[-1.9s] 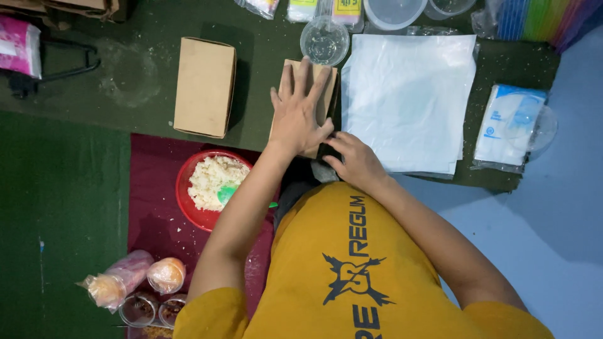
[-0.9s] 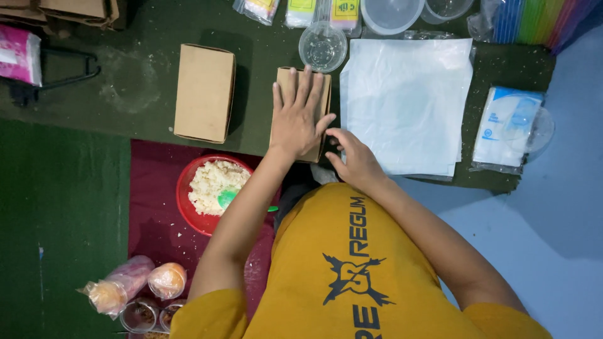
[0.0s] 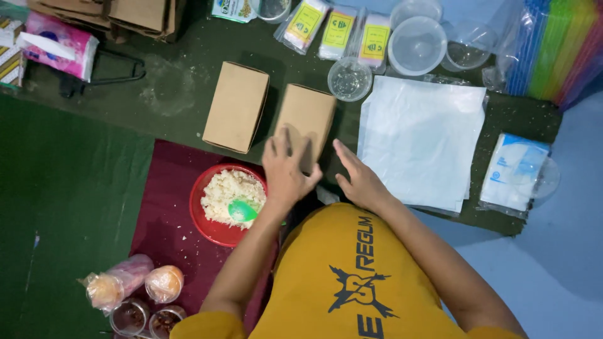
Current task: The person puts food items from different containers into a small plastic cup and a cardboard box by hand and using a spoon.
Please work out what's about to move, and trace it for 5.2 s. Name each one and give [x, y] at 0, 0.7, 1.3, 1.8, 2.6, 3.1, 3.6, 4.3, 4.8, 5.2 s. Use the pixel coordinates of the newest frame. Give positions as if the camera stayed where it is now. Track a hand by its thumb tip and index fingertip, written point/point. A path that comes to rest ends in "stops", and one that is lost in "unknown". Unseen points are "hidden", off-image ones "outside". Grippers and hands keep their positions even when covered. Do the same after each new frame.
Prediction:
closed brown cardboard box: [303, 126] [259, 111] [250, 109] stops
small clear plastic cup: [539, 177] [539, 177] [539, 177] [539, 177] [539, 177] [536, 176] [447, 159] [360, 175] [327, 140] [327, 140]
left hand: [315, 168]/[309, 138] [279, 135]/[259, 126] [382, 180]/[380, 153] [405, 191]/[391, 149] [402, 191]/[387, 150] [377, 185]/[372, 161] [367, 179]/[362, 156] [374, 200]/[352, 153] [346, 161]/[310, 128] [353, 166]/[306, 123]
right hand: [339, 174]/[335, 140] [379, 174]/[381, 153] [423, 178]/[445, 165] [389, 172]/[389, 147] [437, 162]/[442, 158] [520, 185]/[498, 189] [435, 167]/[431, 178] [371, 180]/[375, 198] [376, 173]/[388, 144] [378, 172]/[384, 150]

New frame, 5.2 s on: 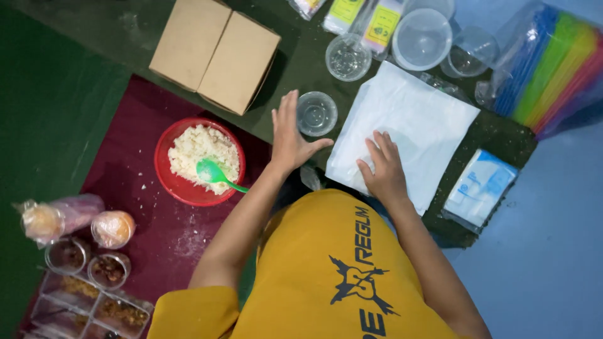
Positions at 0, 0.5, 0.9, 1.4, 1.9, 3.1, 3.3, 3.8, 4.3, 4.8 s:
small clear plastic cup: [316, 113] [316, 113] [316, 113] [322, 115] [468, 166] [492, 165] stops
clear plastic cup with rice specks: [348, 57] [348, 57] [348, 57] [348, 57] [348, 57] [348, 57] [348, 57] [354, 54] [399, 87] [413, 118]
hinged cardboard box with stained interior: hidden hidden hidden hidden hidden [305, 107] [297, 103] [295, 103] [298, 102] [304, 89]
left hand: [333, 146]/[296, 90] [332, 143]/[293, 95] [206, 10]/outside outside unknown
right hand: [356, 160]/[366, 139] [362, 163]/[364, 146] [336, 150]/[338, 126] [325, 144]/[330, 130] [447, 186]/[458, 184] [335, 141]/[343, 129] [341, 131]/[347, 122] [365, 70]/[364, 77] [406, 101]/[404, 104] [349, 140]/[360, 135]

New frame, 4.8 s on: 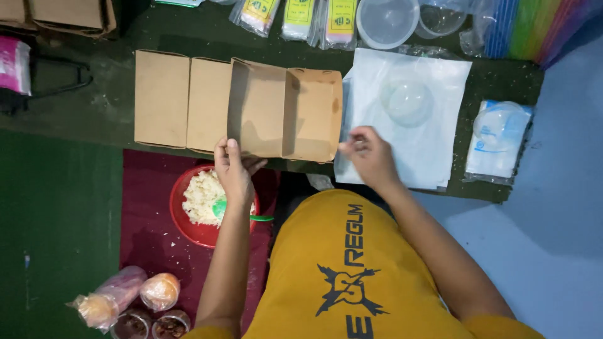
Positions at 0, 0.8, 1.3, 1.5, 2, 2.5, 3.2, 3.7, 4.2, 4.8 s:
small clear plastic cup: [502, 124] [502, 123] [351, 158] [279, 212] [193, 281] [212, 337] outside outside outside [170, 327]
hinged cardboard box with stained interior: [285, 111] [269, 113] stops
left hand: [229, 143]/[232, 138] [237, 161]/[213, 152] [327, 191]/[301, 166] [313, 220]/[266, 188] [235, 269]/[190, 252] [245, 303]/[201, 316] outside [259, 335]/outside outside [202, 320]/[173, 314]
right hand: [346, 145]/[356, 136] [471, 144]/[501, 140] [374, 170]/[373, 172] [311, 211]/[310, 211] [229, 269]/[225, 268] [245, 279]/[240, 280] [268, 275]/[264, 278] [290, 272]/[286, 272] [307, 260]/[309, 250] [278, 266]/[286, 255]

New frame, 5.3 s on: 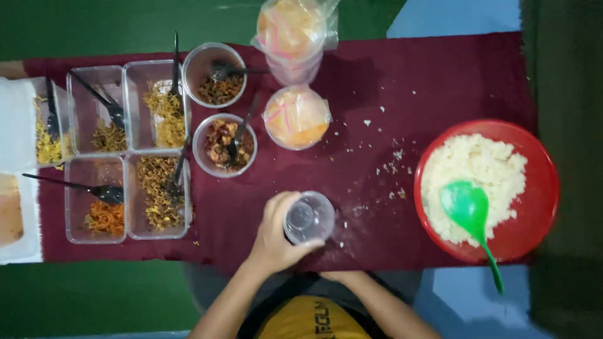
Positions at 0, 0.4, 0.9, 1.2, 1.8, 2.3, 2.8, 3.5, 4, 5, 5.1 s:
small clear plastic cup: [309, 218] [293, 224] [289, 227] [283, 224] [281, 226] [290, 232] [303, 235] [301, 235] [284, 245] [288, 249] [286, 252]
red bowl of rice: [486, 191] [486, 191] [454, 209] [391, 209] [384, 217] stops
green plastic rice spoon: [467, 210] [467, 210] [467, 210] [467, 210] [390, 202] [350, 182] [350, 187] [365, 184] [300, 225] [311, 224] [316, 222]
left hand: [321, 242]/[295, 196] [308, 250]/[267, 201] [306, 253]/[266, 205] [300, 242]/[259, 205] [298, 240]/[257, 209] [305, 251]/[271, 212] [314, 258]/[289, 214] [313, 255]/[284, 214] [299, 270]/[264, 220] [303, 274]/[268, 220] [303, 282]/[270, 224]
right hand: [296, 263]/[303, 248] [400, 258]/[421, 247] [411, 252]/[414, 252] [371, 263]/[367, 262] [407, 249]/[418, 243] [375, 242]/[366, 220] [368, 254]/[367, 232] [382, 228]/[379, 210] [326, 278]/[315, 268] [325, 273]/[321, 258] [329, 274]/[326, 255]

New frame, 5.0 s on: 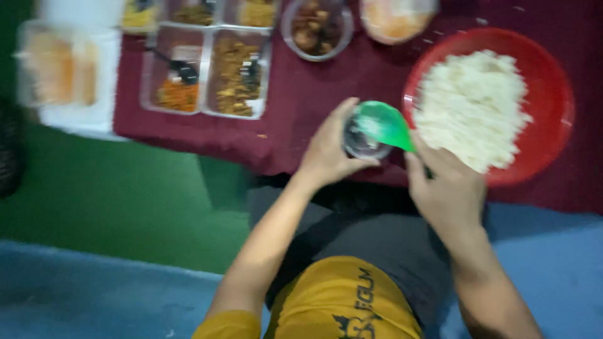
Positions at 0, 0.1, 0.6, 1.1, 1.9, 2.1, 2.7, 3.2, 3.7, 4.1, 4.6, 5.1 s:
green plastic rice spoon: [386, 126] [388, 128] [412, 132] [499, 124] [458, 94] [467, 97] [439, 107] [447, 116] [373, 128] [391, 127] [397, 128] [392, 130]
left hand: [377, 165]/[354, 98] [376, 173]/[356, 101] [375, 169]/[354, 100] [372, 163]/[352, 104] [377, 166]/[357, 99] [377, 167]/[358, 98] [380, 170]/[361, 101] [379, 170]/[356, 100] [377, 172]/[348, 94] [378, 173]/[349, 95] [381, 174]/[354, 93] [381, 170]/[366, 103]
right hand: [411, 154]/[411, 134] [414, 156]/[416, 134] [439, 163]/[442, 142] [518, 159]/[533, 136] [484, 126]/[478, 115] [490, 127]/[492, 110] [460, 140]/[458, 122] [472, 145]/[471, 125] [407, 161]/[394, 142] [413, 159]/[411, 142] [422, 161]/[419, 145] [418, 159]/[413, 146]

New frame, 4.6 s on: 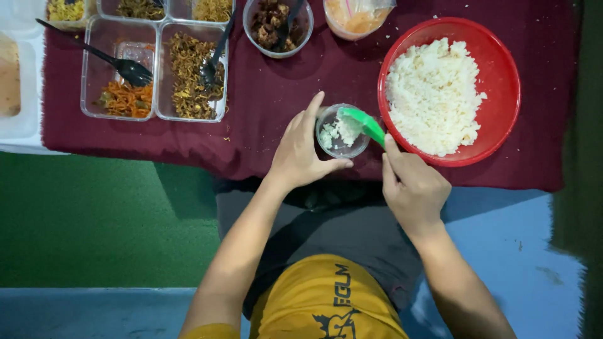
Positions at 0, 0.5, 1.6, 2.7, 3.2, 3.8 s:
green plastic rice spoon: [364, 123] [359, 125] [368, 129] [346, 141] [345, 141] [432, 90]
left hand: [351, 170]/[319, 90] [351, 166]/[332, 99] [347, 166]/[327, 107] [344, 167]/[320, 99] [344, 166]/[323, 99] [341, 153]/[318, 95]
right hand: [389, 154]/[385, 139] [386, 152]/[380, 140] [389, 156]/[388, 140] [370, 158]/[377, 167] [375, 152]/[371, 161] [458, 127]/[460, 106]

